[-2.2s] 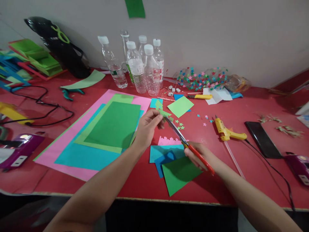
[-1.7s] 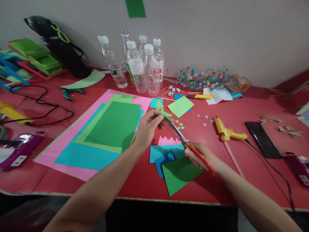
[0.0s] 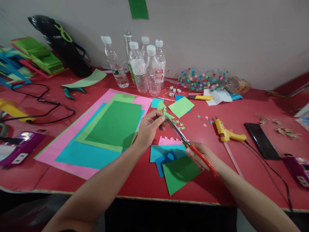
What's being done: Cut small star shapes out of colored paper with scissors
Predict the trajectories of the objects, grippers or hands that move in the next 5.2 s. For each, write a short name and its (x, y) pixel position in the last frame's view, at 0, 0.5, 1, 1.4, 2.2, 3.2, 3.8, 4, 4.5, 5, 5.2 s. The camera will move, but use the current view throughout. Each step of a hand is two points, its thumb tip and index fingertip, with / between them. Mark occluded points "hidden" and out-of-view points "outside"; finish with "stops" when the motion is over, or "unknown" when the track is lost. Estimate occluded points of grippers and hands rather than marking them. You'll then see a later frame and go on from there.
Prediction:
light green paper with star cutouts: (164, 111) (165, 113) (173, 118) (173, 118) (173, 119) (166, 105) (167, 105) (167, 105) (168, 104) (168, 105) (170, 106)

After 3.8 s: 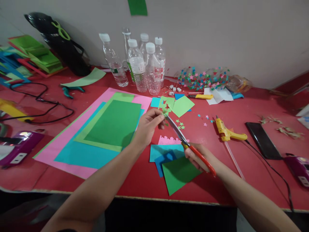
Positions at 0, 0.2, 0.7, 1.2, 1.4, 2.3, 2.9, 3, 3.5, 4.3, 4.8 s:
light green paper with star cutouts: (167, 104) (167, 104) (167, 103) (167, 104) (169, 105) (168, 105) (166, 109) (166, 109) (167, 110) (166, 112) (167, 114)
left hand: (163, 116)/(163, 119) (164, 115)/(163, 119) (163, 115)/(163, 118) (164, 116)/(163, 119) (165, 116)/(164, 119) (163, 116)/(163, 119) (166, 118)/(164, 121) stops

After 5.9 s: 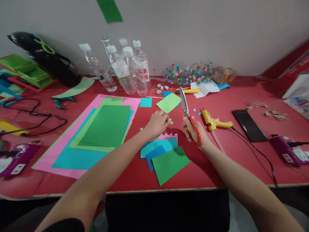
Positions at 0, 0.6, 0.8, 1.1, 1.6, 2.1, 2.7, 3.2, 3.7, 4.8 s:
red-handled scissors: (188, 116) (186, 117) (186, 118) (186, 118) (183, 119) (183, 120) (182, 122) (187, 120) (182, 123) (182, 122)
light green paper with star cutouts: (156, 137) (153, 133) (150, 135) (133, 133) stops
small dark blue paper rectangle: (154, 156) (154, 156) (154, 156) (154, 156) (154, 156) (156, 154) (163, 134) (171, 135) (166, 135) (158, 116)
left hand: (167, 120)/(167, 120) (154, 126)/(157, 124) (153, 124)/(154, 124) (143, 120)/(143, 121) (160, 151)/(162, 146) (158, 153)/(163, 145) (160, 126)/(158, 122) (171, 134)/(171, 131) (166, 131)/(168, 130) (166, 123)/(166, 131)
right hand: (183, 117)/(185, 128) (180, 119)/(184, 129) (180, 119)/(185, 129) (180, 119)/(185, 130) (178, 122)/(184, 132) (177, 123)/(184, 133) (175, 127)/(182, 133) (177, 129)/(182, 133) (176, 132)/(179, 134) (175, 130)/(181, 136)

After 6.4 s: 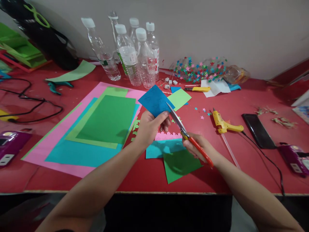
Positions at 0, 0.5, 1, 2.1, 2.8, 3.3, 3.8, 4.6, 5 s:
small dark blue paper rectangle: (156, 102) (156, 102) (156, 101) (156, 103) (155, 104) (158, 109) (161, 112) (162, 112) (160, 108)
left hand: (168, 112)/(168, 122) (168, 112)/(168, 122) (168, 112)/(169, 123) (162, 109)/(160, 116) (164, 111)/(158, 116) (166, 112)/(166, 122) (170, 113)/(169, 126) (171, 113)/(170, 126) (168, 110)/(168, 117)

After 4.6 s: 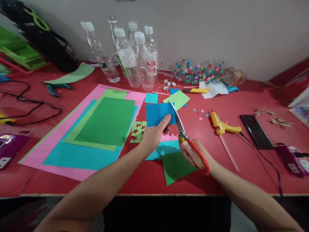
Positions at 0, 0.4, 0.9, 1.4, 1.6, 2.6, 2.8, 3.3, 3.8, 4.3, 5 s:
small dark blue paper rectangle: (160, 114) (158, 110) (157, 97) (158, 98) (158, 98) (160, 97) (161, 97) (162, 98) (161, 99) stops
left hand: (169, 115)/(169, 128) (167, 112)/(166, 119) (163, 110)/(157, 113) stops
right hand: (178, 140)/(184, 152) (180, 138)/(187, 148) (179, 140)/(186, 147) (178, 143)/(186, 148) (179, 143)/(187, 148) (180, 142)/(189, 148) (180, 142)/(188, 149) (179, 142)/(186, 149) (180, 143)/(190, 149) (179, 143)/(189, 149) (183, 143)/(187, 150)

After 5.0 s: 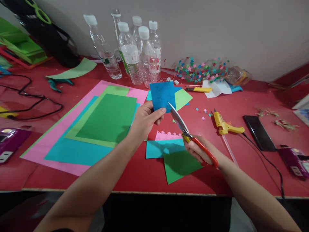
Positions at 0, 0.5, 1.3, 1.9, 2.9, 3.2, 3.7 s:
small dark blue paper rectangle: (163, 97) (162, 97) (162, 98) (163, 97) (172, 101) stops

